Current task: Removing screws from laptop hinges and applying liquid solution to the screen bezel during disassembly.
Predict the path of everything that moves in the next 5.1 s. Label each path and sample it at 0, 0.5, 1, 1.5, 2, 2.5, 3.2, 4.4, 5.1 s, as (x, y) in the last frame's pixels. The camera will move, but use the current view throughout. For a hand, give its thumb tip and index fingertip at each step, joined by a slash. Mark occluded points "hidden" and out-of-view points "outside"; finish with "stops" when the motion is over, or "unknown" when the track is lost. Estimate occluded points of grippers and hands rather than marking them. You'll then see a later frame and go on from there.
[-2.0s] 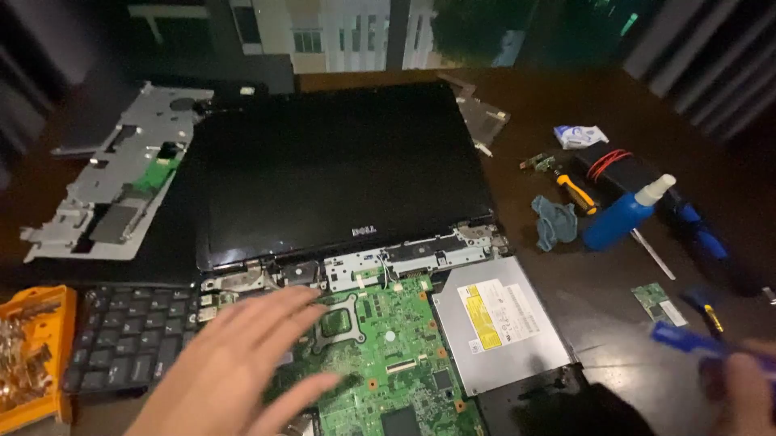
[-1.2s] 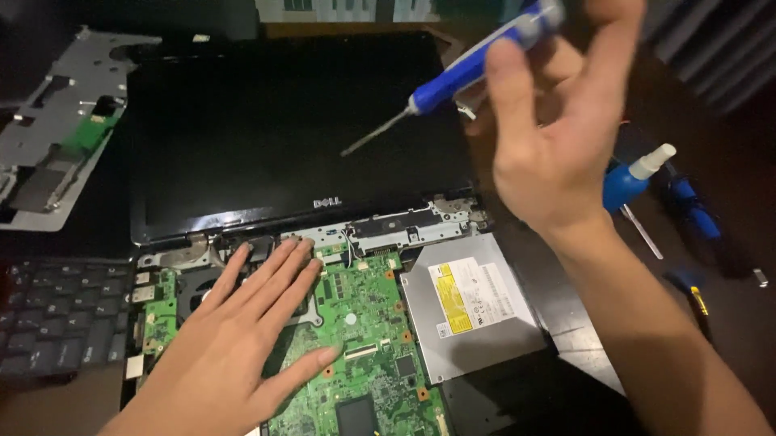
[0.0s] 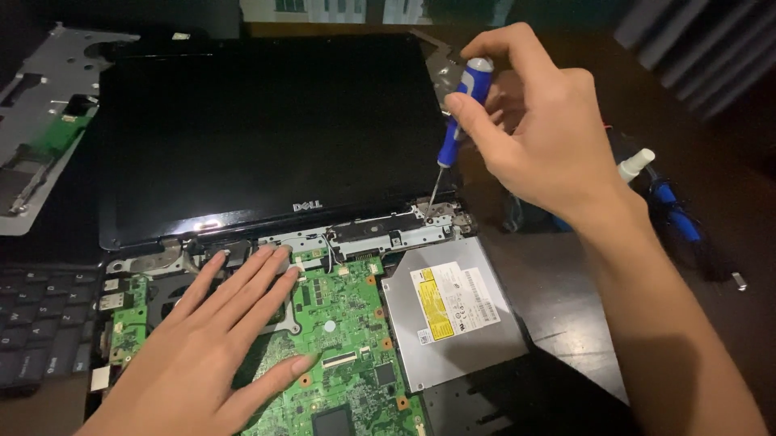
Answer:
right hand: (451, 105)/(467, 62) (442, 109)/(456, 69) (433, 87)/(445, 73) (456, 80)/(459, 55) (455, 80)/(471, 71) (458, 89)/(455, 89) (431, 105)/(464, 94) (464, 82)/(465, 71) (449, 114)/(456, 103)

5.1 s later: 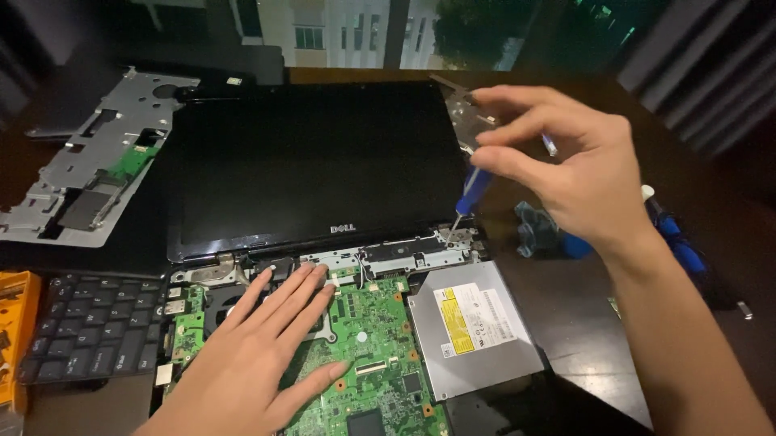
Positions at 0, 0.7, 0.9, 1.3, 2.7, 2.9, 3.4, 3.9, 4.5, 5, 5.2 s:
blue and gray screwdriver: (479, 182) (468, 194) (468, 191) (469, 183) (471, 180) (464, 184) (475, 181) (477, 180) (475, 179) (472, 187) (475, 180)
right hand: (475, 156)/(482, 148) (472, 183)/(480, 161) (483, 164)/(469, 140) (474, 156)/(477, 144) (483, 154)/(478, 130) (477, 155)/(466, 134) (496, 144)/(484, 118) (489, 143)/(484, 108) (485, 146)/(468, 117) (468, 161)/(460, 147) (484, 148)/(472, 124)

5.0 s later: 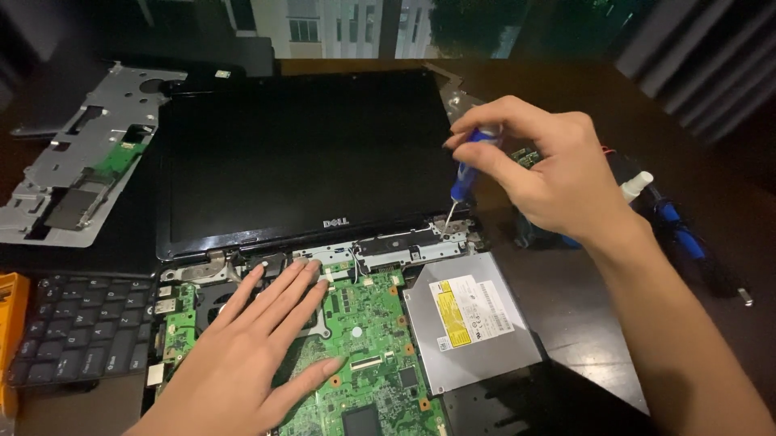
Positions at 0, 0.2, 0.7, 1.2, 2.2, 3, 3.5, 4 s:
blue and gray screwdriver: (466, 177) (468, 170) (471, 178) (475, 181) (484, 175) (481, 174) (482, 179) (475, 176)
right hand: (461, 150)/(452, 136) (477, 136)/(464, 111) (460, 151)/(456, 148) (455, 168)/(472, 158) (481, 146)/(488, 137) (471, 148)/(494, 142) (493, 149)/(500, 154) (482, 150)/(485, 138)

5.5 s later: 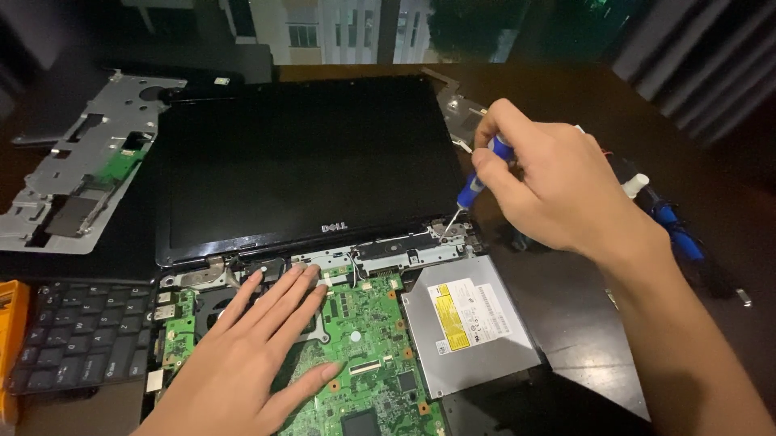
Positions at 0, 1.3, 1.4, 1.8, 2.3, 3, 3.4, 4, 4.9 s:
right hand: (484, 157)/(488, 153) (488, 151)/(487, 156) (487, 153)/(482, 139) (470, 154)/(488, 150) (467, 153)/(484, 152) (493, 166)/(486, 155) (487, 157)/(486, 147) (490, 152)/(491, 152) (493, 139)/(507, 165)

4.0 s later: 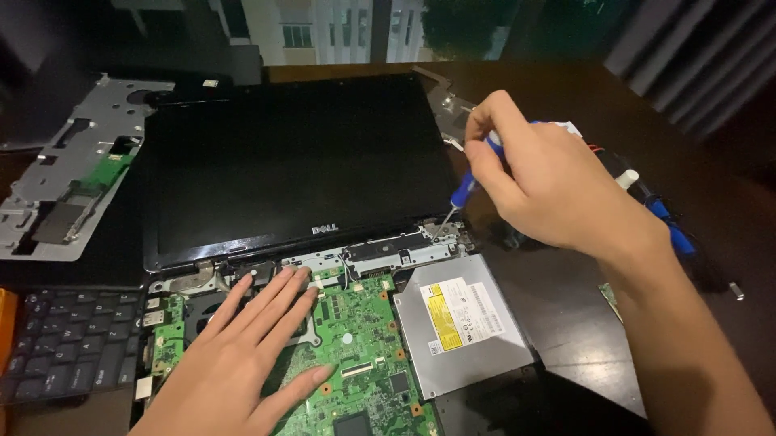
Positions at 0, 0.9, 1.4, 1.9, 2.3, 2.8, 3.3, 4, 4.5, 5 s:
right hand: (476, 149)/(477, 150) (479, 136)/(494, 162) (480, 157)/(479, 149) (473, 161)/(469, 148) (471, 156)/(473, 148) (462, 170)/(468, 151) (458, 177)/(467, 151) (475, 170)/(486, 154) (474, 170)/(483, 159) (454, 159)/(474, 155)

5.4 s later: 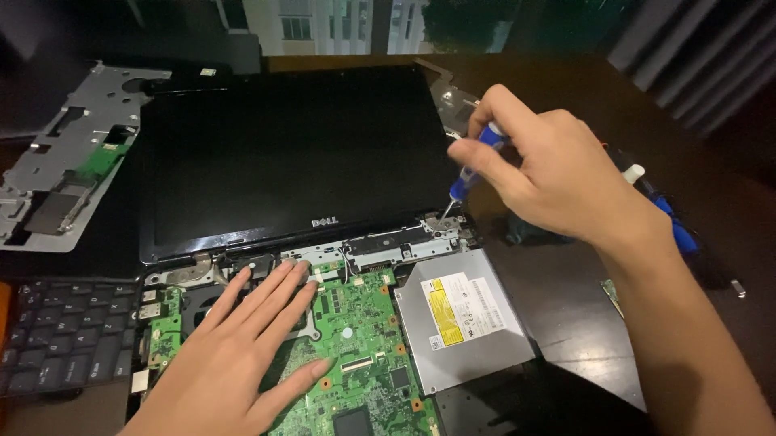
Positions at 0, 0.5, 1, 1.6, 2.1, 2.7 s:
blue and gray screwdriver: (467, 176) (473, 176) (475, 174) (480, 171) (475, 174) (397, 245)
left hand: (328, 370)/(320, 281) (330, 369)/(321, 279) (331, 371)/(321, 282) (329, 371)/(321, 281) (331, 371)/(320, 281) (336, 370)/(318, 334)
right hand: (459, 149)/(478, 146) (474, 147)/(483, 148) (476, 145)/(487, 139) (480, 136)/(494, 135) (484, 125)/(497, 128) (412, 192)/(416, 192)

